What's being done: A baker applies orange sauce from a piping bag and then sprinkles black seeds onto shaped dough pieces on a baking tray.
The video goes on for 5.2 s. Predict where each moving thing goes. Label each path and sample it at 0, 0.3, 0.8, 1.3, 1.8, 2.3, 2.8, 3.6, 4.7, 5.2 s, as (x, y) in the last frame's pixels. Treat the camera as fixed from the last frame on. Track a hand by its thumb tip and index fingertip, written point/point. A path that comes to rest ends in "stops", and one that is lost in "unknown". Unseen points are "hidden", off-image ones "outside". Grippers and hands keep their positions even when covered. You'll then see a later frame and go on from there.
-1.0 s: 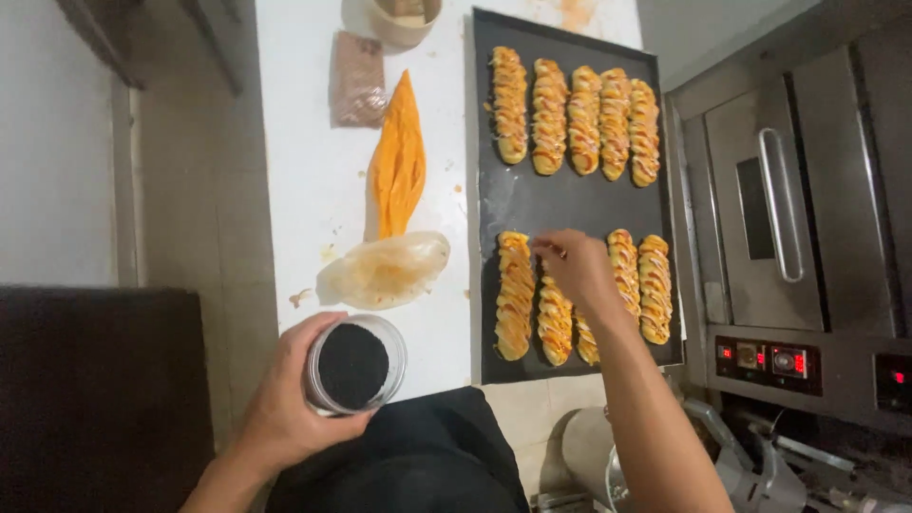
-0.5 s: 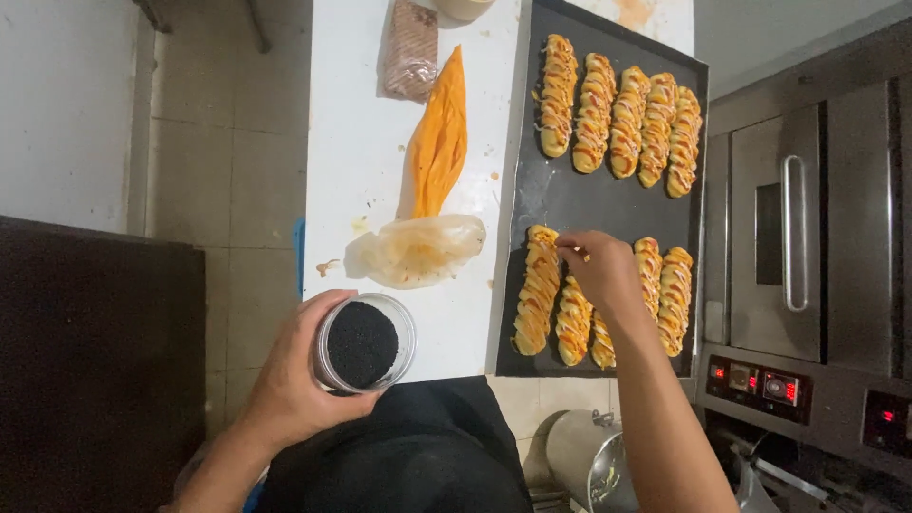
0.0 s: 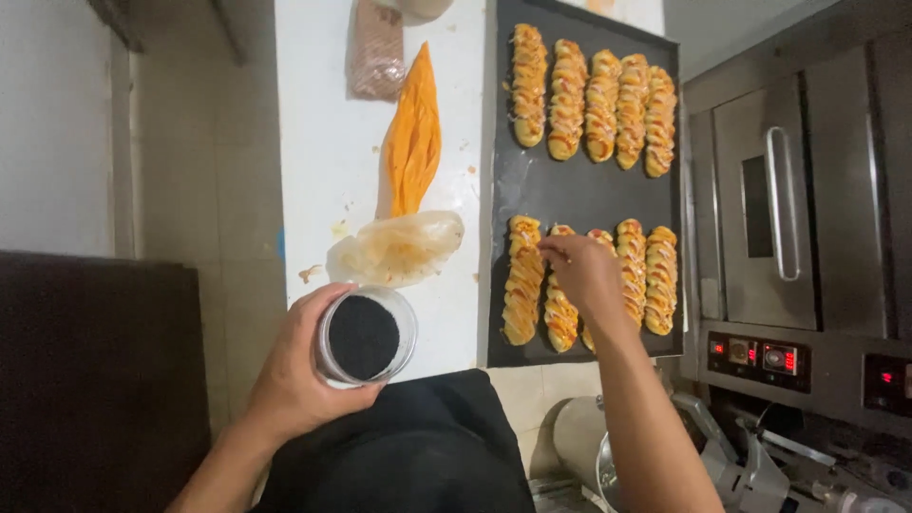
clear plastic jar of black seeds: (365, 336) (372, 333) (402, 333) (444, 367) (447, 364) (450, 362) (417, 360) (415, 349) (405, 346) (408, 360)
left hand: (379, 391)/(347, 291) (383, 390)/(357, 287) (402, 388)/(393, 284) (450, 414)/(461, 323) (456, 413)/(465, 322) (444, 415)/(447, 314) (421, 416)/(407, 314) (418, 404)/(404, 302) (405, 400)/(394, 298) (412, 416)/(396, 315)
right hand: (548, 249)/(539, 246) (548, 255)/(539, 251) (551, 281)/(537, 268) (469, 378)/(471, 377) (472, 382)/(478, 385) (551, 246)/(549, 243) (537, 247)/(538, 250) (540, 284)/(537, 283) (539, 325)/(535, 316) (534, 328)/(529, 319)

